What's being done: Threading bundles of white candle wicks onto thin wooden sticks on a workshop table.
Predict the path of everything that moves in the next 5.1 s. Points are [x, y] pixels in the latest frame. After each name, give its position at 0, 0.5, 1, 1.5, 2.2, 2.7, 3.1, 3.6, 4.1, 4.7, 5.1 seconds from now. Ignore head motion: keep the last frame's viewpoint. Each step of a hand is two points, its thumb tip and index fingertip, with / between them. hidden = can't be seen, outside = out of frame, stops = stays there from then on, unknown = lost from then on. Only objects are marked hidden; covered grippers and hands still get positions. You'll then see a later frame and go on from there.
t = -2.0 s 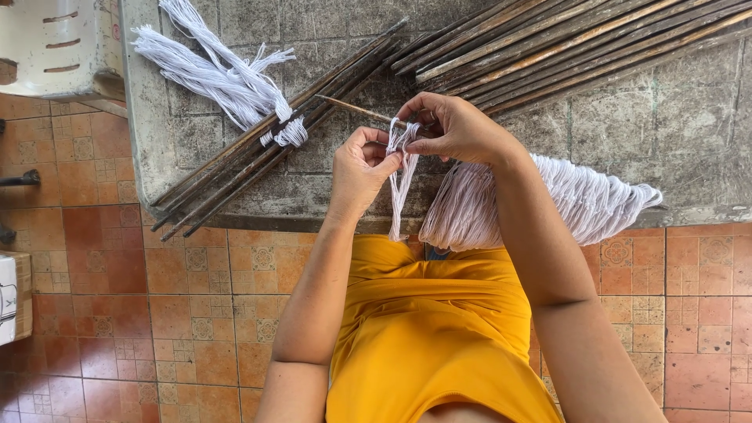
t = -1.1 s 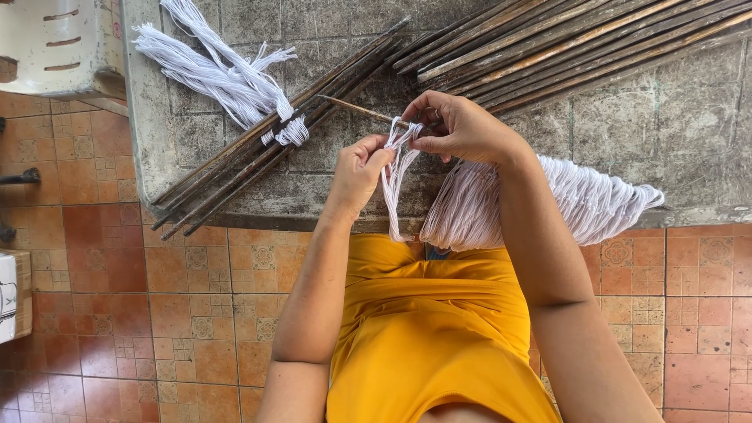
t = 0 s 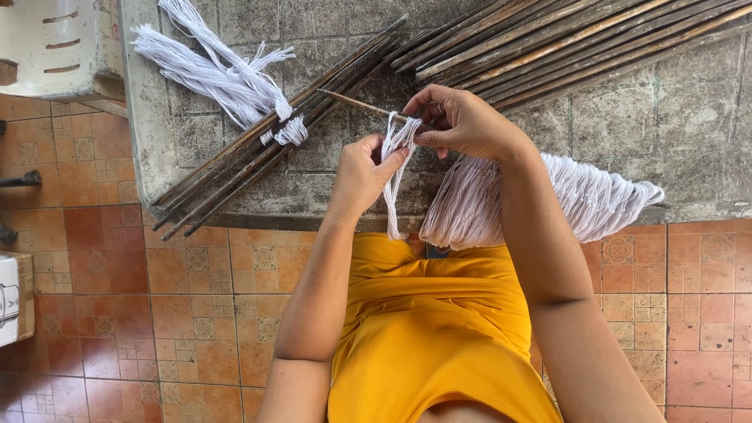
left hand: [411, 157]/[403, 160] [410, 156]/[402, 159] [403, 152]/[397, 155] [402, 150]/[398, 152] [414, 153]/[404, 154] [401, 149]/[397, 152] [397, 149]/[390, 148] [405, 153]/[394, 149] [407, 146]/[392, 140] [414, 158]/[404, 153] [413, 163]/[401, 167]

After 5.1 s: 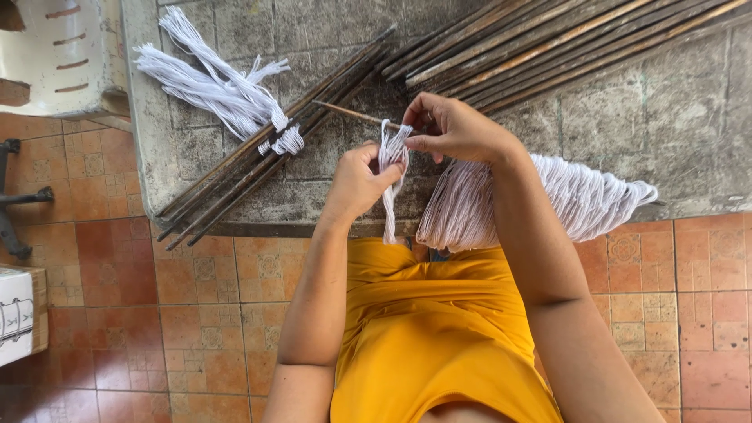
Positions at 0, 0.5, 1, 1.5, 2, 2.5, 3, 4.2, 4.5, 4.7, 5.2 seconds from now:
wooden stick loaded with a long row of white wicks: [478, 189] [526, 184] [524, 185] [529, 181] [530, 196] [513, 195] [511, 204] [483, 213] [475, 213] [471, 210] [479, 207]
small bundle of white wicks: [391, 176] [391, 174] [382, 155] [380, 151] [386, 183] [389, 182] [384, 186] [262, 170] [220, 105] [192, 64] [230, 70]
thin dark wooden stick: hidden hidden hidden outside [393, 103] [185, 228] [194, 214] [188, 93] [50, 84] [231, 128] [258, 140]
left hand: [406, 169]/[395, 173] [381, 150]/[379, 167] [544, 66]/[560, 16] [539, 52]/[543, 26] [366, 138]/[392, 90] [238, 204]/[235, 201] [251, 195]/[249, 195] [170, 119]/[109, 77] [111, 34]/[112, 23] [253, 94]/[264, 85] [366, 158]/[357, 126]
right hand: [408, 146]/[407, 125] [429, 157]/[428, 144] [434, 149]/[438, 149] [437, 154]/[445, 159] [414, 162]/[410, 150] [412, 154]/[408, 145] [407, 163]/[401, 151] [396, 168]/[378, 160] [391, 170]/[372, 162] [388, 180]/[369, 174] [382, 180]/[373, 172]

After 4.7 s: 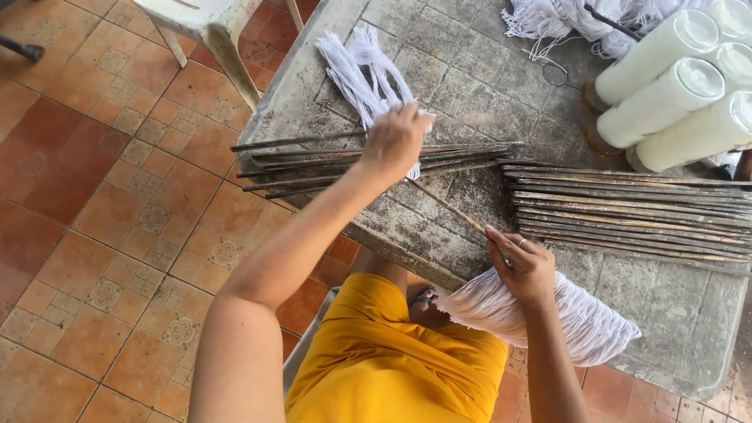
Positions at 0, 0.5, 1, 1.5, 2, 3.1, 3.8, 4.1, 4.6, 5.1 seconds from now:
small bundle of white wicks: [374, 73] [393, 92] stops
thin dark wooden stick: [370, 133] [374, 151] stops
small bundle of white wicks: hidden hidden hidden hidden hidden hidden [492, 264] [494, 267] [480, 263] [473, 265]
left hand: [422, 125]/[430, 124] [490, 219]/[498, 194] [477, 232]/[470, 229] [486, 238]/[481, 233] [528, 275]/[548, 259] [534, 248]/[527, 240] [513, 240]/[514, 237] [517, 237]/[514, 230] [504, 232]/[500, 243] [456, 293]/[443, 287]
right hand: [491, 243]/[484, 232] [495, 241]/[492, 232] [674, 320]/[653, 312] [643, 325]/[651, 312] [585, 315]/[621, 298] [548, 247]/[550, 228] [546, 254]/[542, 231] [535, 242]/[532, 231] [531, 250]/[534, 242] [528, 243]/[526, 227]

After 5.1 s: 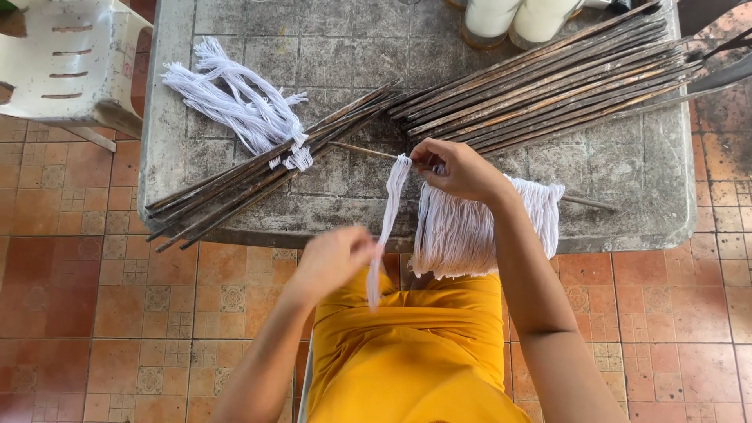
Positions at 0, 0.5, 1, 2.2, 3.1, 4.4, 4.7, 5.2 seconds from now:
wooden stick loaded with a long row of white wicks: [472, 214] [470, 213] [472, 213] [456, 210] [459, 208] [465, 209] stops
small bundle of white wicks: [387, 223] [390, 224] [382, 213] [384, 226] [388, 204] [383, 210] [388, 209] [377, 209]
left hand: [378, 257]/[371, 256] [415, 191]/[412, 189] [385, 181]/[394, 205] [381, 310]/[363, 320] [375, 189]/[384, 189] [392, 183]/[395, 185] [405, 190]/[402, 186] [386, 172]/[390, 172]
right hand: [424, 179]/[415, 165] [410, 184]/[404, 169] [432, 189]/[416, 181] [383, 175]/[380, 165] [387, 173]/[384, 160] [414, 181]/[397, 168] [409, 171]/[394, 158] [428, 179]/[408, 166]

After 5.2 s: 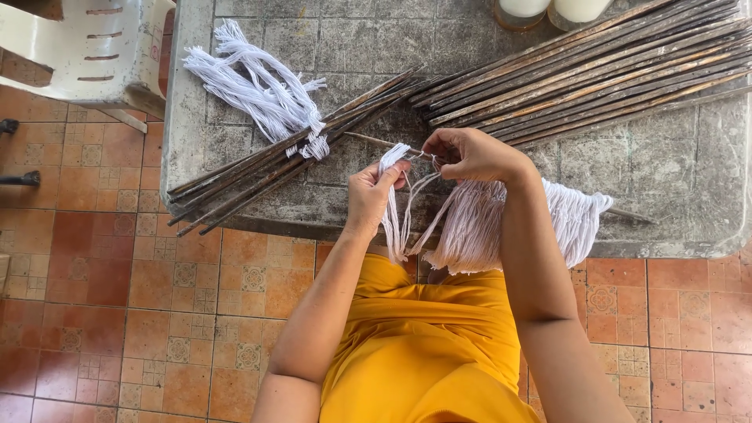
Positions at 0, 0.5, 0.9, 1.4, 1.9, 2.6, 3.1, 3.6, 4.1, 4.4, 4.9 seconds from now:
small bundle of white wicks: [392, 202] [394, 201] [398, 202] [398, 212] [403, 194] [404, 192] stops
left hand: [403, 164]/[407, 163] [374, 137]/[392, 146] [410, 149]/[419, 144] [394, 228]/[382, 225] [405, 175]/[400, 172] [406, 173]/[402, 158] [415, 171]/[410, 168] [408, 169]/[408, 166] [404, 172]/[402, 168] [413, 175]/[408, 169] [419, 176]/[411, 168]
right hand: [447, 172]/[427, 157] [465, 191]/[452, 169] [415, 140]/[418, 148] [407, 166]/[406, 151] [408, 161]/[406, 140] [412, 159]/[411, 140] [412, 158]/[412, 138] [413, 158]/[413, 138] [418, 160]/[417, 140] stops

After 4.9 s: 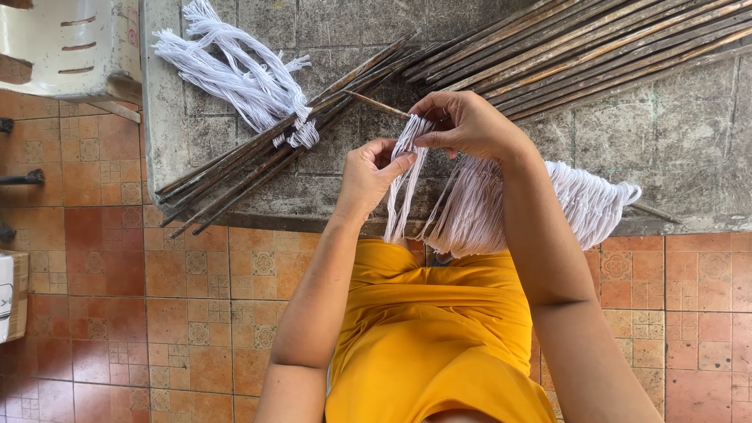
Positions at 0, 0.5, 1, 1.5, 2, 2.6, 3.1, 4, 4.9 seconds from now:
wooden stick loaded with a long row of white wicks: [490, 187] [490, 187] [492, 187] [491, 188] [492, 186] [495, 187] [494, 187] [495, 187] [529, 200]
left hand: [416, 159]/[407, 151] [419, 155]/[410, 153] [411, 153]/[399, 149] [412, 157]/[406, 152] [421, 156]/[414, 155] [410, 152]/[405, 150] [420, 154]/[410, 154] [412, 151]/[404, 151] [425, 168]/[420, 163]
right hand: [415, 146]/[413, 122] [416, 147]/[414, 121] [419, 146]/[415, 122] [423, 147]/[420, 123] [421, 146]/[418, 121] [424, 147]/[421, 121] [420, 147]/[415, 120] [426, 149]/[417, 119] [461, 170]/[451, 145]

